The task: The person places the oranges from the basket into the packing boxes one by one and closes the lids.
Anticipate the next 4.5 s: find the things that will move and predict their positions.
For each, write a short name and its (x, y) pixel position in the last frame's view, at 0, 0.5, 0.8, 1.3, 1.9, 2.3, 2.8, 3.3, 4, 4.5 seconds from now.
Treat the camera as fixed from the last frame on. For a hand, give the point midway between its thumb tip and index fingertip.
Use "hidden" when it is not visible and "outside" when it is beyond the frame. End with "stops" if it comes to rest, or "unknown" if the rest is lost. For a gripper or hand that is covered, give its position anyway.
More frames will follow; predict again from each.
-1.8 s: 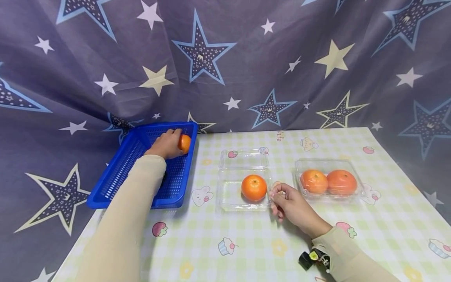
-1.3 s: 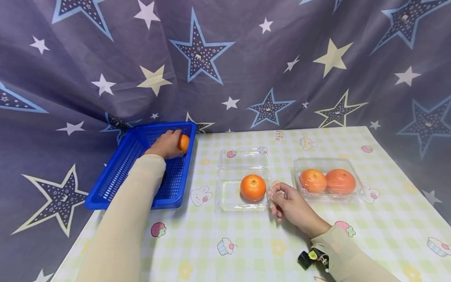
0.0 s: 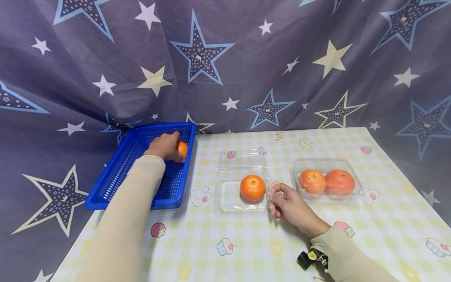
orange: (181, 151) (179, 152) (177, 147) (174, 138) (172, 133) (178, 133) (187, 137) (196, 146) (217, 162) (223, 171)
left hand: (177, 151) (174, 152) (173, 146) (171, 137) (171, 130) (176, 127) (186, 130) (192, 139) (212, 157) (219, 165)

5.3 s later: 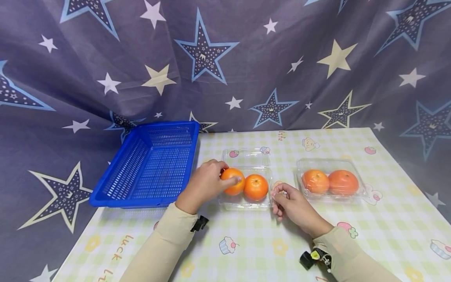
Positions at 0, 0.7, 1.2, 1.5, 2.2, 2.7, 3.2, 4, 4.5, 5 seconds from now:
orange: (233, 182) (233, 189) stops
left hand: (228, 175) (229, 179) (229, 183) (229, 175) (216, 170) (215, 170) stops
right hand: (266, 194) (266, 194) (265, 194) (265, 194) (264, 175) (265, 171) (266, 171) (264, 171) (265, 174) (267, 175)

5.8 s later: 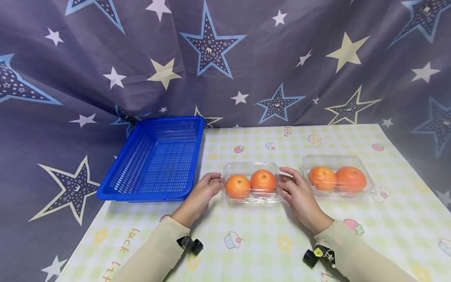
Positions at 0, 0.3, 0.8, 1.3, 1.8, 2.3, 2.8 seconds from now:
left hand: (216, 179) (215, 179) (216, 174) (217, 182) (220, 195) (220, 201) (221, 201)
right hand: (274, 176) (274, 176) (275, 173) (278, 180) (276, 190) (273, 201) (274, 202)

